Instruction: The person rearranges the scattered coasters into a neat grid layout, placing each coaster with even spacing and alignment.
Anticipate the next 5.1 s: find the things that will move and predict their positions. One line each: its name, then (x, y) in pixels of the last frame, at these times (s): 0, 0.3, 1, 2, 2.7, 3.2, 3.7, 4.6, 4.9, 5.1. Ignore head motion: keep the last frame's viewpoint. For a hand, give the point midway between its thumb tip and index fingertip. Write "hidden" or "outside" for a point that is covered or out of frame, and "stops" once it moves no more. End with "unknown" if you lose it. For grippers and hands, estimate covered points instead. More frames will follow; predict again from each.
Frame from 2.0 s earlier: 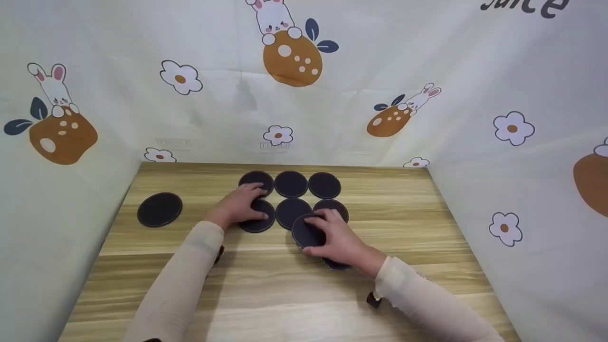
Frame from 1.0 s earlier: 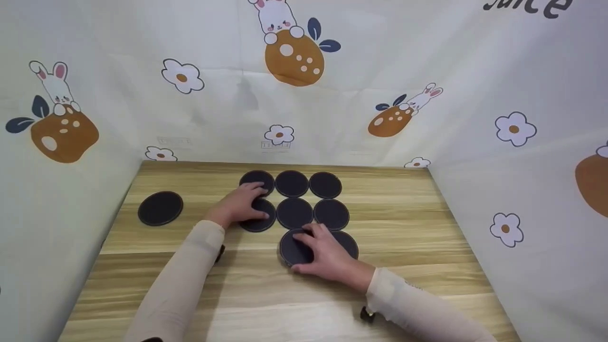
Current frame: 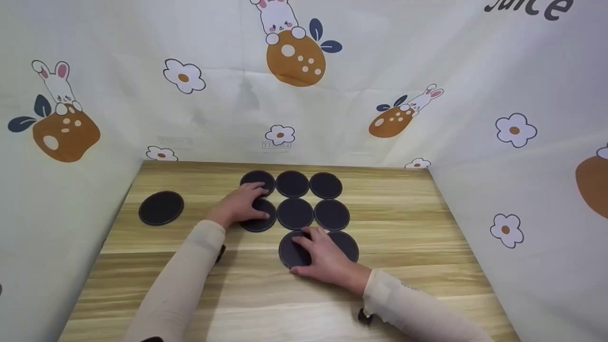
left hand: (264, 205) (264, 205) (264, 205) (265, 205) (254, 204) (225, 200) (196, 195) (167, 201) (166, 206) (166, 208)
right hand: (287, 257) (287, 257) (287, 257) (293, 250) (311, 239) (318, 241) stops

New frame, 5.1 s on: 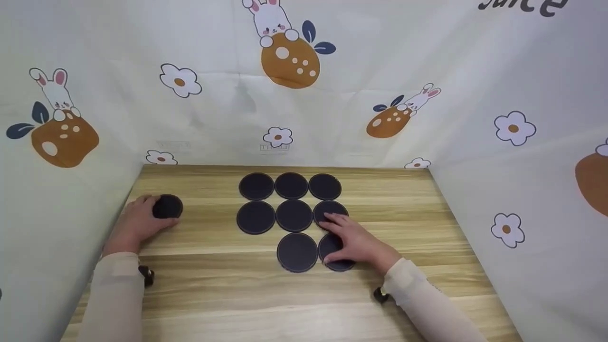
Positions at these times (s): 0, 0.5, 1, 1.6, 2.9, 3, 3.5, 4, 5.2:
round black coaster: (161, 211) (162, 211) (171, 212) (195, 215) (237, 234) (240, 236) (249, 243) (252, 248) (256, 254)
left hand: (165, 212) (165, 212) (175, 212) (197, 216) (239, 236) (241, 237) (250, 245) (253, 251) (259, 258)

